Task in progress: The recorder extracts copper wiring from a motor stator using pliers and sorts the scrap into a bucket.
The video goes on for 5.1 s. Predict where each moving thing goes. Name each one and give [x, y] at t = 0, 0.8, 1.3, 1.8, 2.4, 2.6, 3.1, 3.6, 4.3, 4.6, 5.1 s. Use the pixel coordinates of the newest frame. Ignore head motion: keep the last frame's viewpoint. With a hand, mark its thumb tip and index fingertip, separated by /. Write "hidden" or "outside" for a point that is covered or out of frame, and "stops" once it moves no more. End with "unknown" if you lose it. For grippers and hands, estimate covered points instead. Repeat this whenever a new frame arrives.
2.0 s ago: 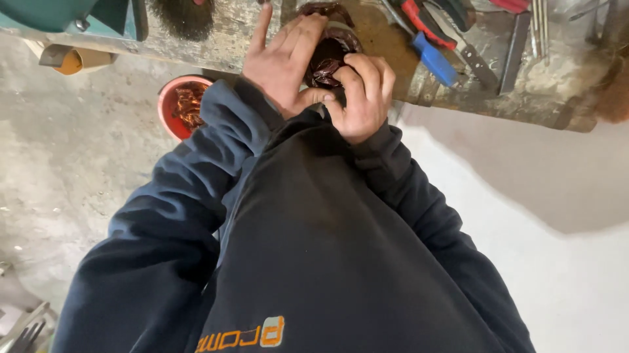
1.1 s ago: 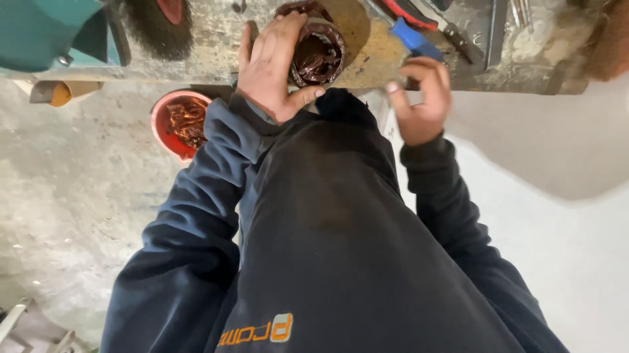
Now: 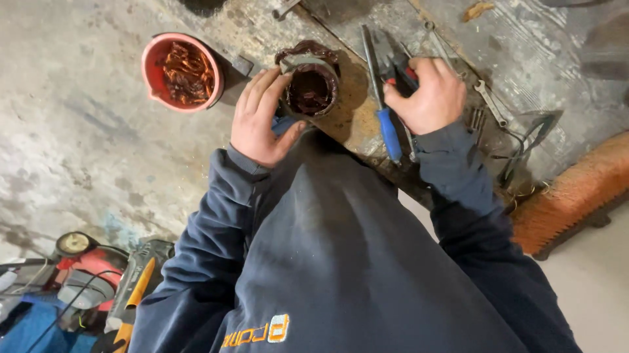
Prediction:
motor stator with copper windings: [311, 86] [307, 84] [307, 84] [307, 84] [307, 84] [307, 84] [309, 100] [318, 102] [311, 96] [309, 99] [306, 99]
red and black cutting pliers: [398, 71] [333, 137] [327, 125] [333, 123] [333, 119] [333, 115] [336, 115] [336, 133] [330, 147] [338, 148] [348, 144]
left hand: [300, 123]/[283, 74] [336, 166]/[346, 157] [338, 144]/[345, 159] [342, 138]/[352, 152] [342, 145]/[346, 160] [337, 144]/[336, 156] [340, 56]/[332, 56] [350, 69]/[348, 70] [347, 61]/[338, 59] [342, 57]/[333, 57] [341, 56]/[332, 57]
right hand: [391, 84]/[412, 67] [358, 162]/[361, 146] [368, 131]/[368, 115] [374, 139]/[357, 138] [378, 152]/[345, 174] [379, 164]/[347, 172] [368, 163]/[346, 168] [361, 185]/[374, 151] [336, 196]/[330, 156] [352, 199]/[342, 160] [374, 187]/[346, 160]

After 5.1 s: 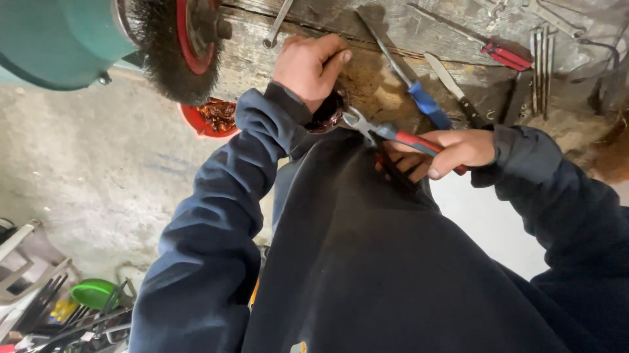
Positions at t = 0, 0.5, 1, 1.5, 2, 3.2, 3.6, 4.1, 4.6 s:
red and black cutting pliers: [388, 140] [367, 137] [360, 148] [357, 152] [351, 156] [354, 150] [343, 143] [343, 146] [364, 166]
left hand: [348, 54]/[339, 58] [347, 52]/[341, 54] [351, 53]/[342, 56] [358, 55]/[344, 58] [344, 46]/[335, 49] [338, 42]/[331, 43] [329, 44]/[329, 39] [335, 42]/[338, 36] [301, 109]/[334, 86]
right hand: [432, 170]/[393, 147] [408, 179]/[349, 166] [374, 194]/[351, 154] [370, 203]/[342, 161] [365, 212]/[328, 168] [349, 173]/[337, 155] [340, 170]/[331, 149] [345, 167]/[360, 141] [365, 194]/[351, 156]

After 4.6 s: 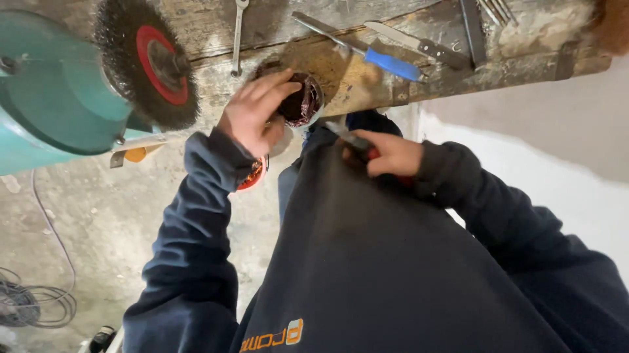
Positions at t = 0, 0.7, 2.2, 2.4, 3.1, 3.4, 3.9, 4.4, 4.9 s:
motor stator with copper windings: [299, 99] [309, 96] [324, 84] [324, 84] [330, 89] [316, 84] stops
red and black cutting pliers: [358, 144] [467, 133] [374, 105] [371, 107] [359, 110] [375, 104] [374, 102] [362, 93] [374, 107]
left hand: [275, 111]/[292, 80] [326, 125]/[313, 67] [323, 116]/[318, 86] [320, 119]/[317, 90] [320, 114]/[314, 77] [326, 120]/[284, 30] [328, 120]/[302, 53] [331, 121]/[299, 55] [333, 120]/[300, 58]
right hand: [368, 169]/[343, 141] [444, 147]/[450, 103] [395, 127]/[390, 76] [392, 125]/[388, 77] [386, 124]/[379, 91] [396, 126]/[382, 103] [400, 125]/[376, 94] [391, 97]/[367, 56] [394, 135]/[371, 118]

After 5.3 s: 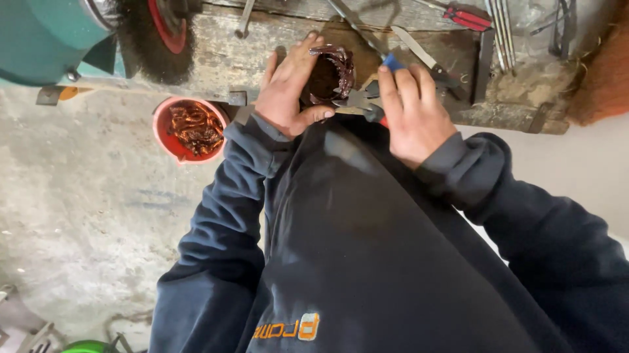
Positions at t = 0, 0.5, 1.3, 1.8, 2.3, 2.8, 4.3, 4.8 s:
motor stator with copper windings: [328, 76] [324, 80] [319, 92] stops
red and black cutting pliers: [370, 104] [366, 108] [384, 167] [417, 44] [427, 72] hidden hidden hidden
short copper wire bundle: [329, 52] [349, 42] [281, 163] [285, 249] [256, 276] [264, 269] [279, 168] [271, 210]
curved copper wire bundle: hidden hidden hidden hidden hidden hidden [294, 104] [291, 196]
left hand: [331, 115]/[316, 44] [330, 120]/[316, 43] [292, 161]/[299, 150] [293, 225]/[298, 214] [268, 252]/[268, 247] [272, 246]/[282, 243] [306, 164]/[306, 159] [287, 197]/[288, 187]
right hand: [396, 118]/[386, 71] [380, 148]/[360, 128] [400, 170]/[364, 140] [419, 59]/[415, 17] [439, 84]/[429, 75] [335, 202]/[332, 195] [298, 99]/[303, 96] [285, 191]/[291, 187]

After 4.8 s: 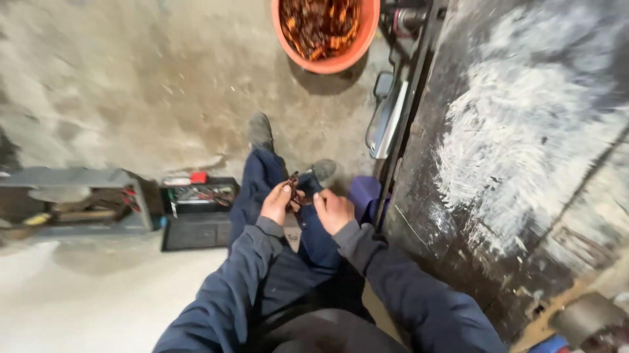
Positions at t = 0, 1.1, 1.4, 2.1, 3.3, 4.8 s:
short copper wire bundle: [293, 186] [287, 223] [286, 203] [297, 190] [314, 193] [321, 185]
left hand: [288, 186]/[296, 181] [287, 206]/[290, 216] [284, 200]/[288, 201] [300, 180]/[300, 184] [312, 187]/[316, 189] [315, 171]/[321, 175]
right hand: [316, 194]/[320, 198] [301, 235]/[295, 206] [311, 222]/[304, 193] [316, 199]/[309, 175] [323, 182]/[335, 182] [319, 200]/[317, 157]

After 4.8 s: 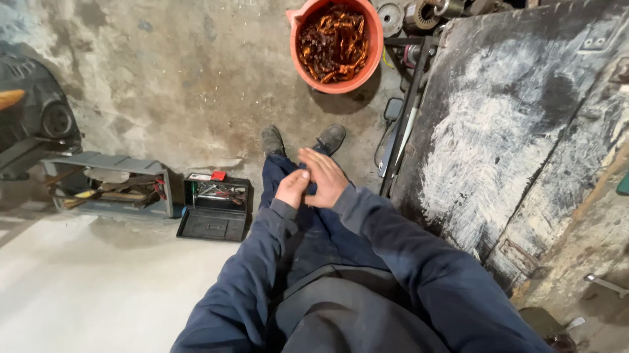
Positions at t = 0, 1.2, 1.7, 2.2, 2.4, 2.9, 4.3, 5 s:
red bucket of copper scrap: [336, 43] [336, 43] [336, 43] [336, 43] [336, 43] [336, 43] [335, 67] [331, 13]
short copper wire bundle: [308, 186] [302, 194] [311, 201] [313, 190] [315, 181] [312, 131] hidden hidden
left hand: [307, 176]/[313, 180] [307, 198]/[295, 188] [310, 202]/[303, 196] [309, 190]/[303, 188] [308, 178]/[304, 178] [305, 135]/[297, 120] [304, 137]/[302, 134] [304, 139]/[302, 139]
right hand: [300, 196]/[300, 158] [306, 198]/[301, 185] [311, 197]/[319, 195] [314, 191]/[326, 191] [317, 175]/[323, 187] [320, 133]/[317, 140] [377, 84]/[370, 83] [357, 38]/[349, 45]

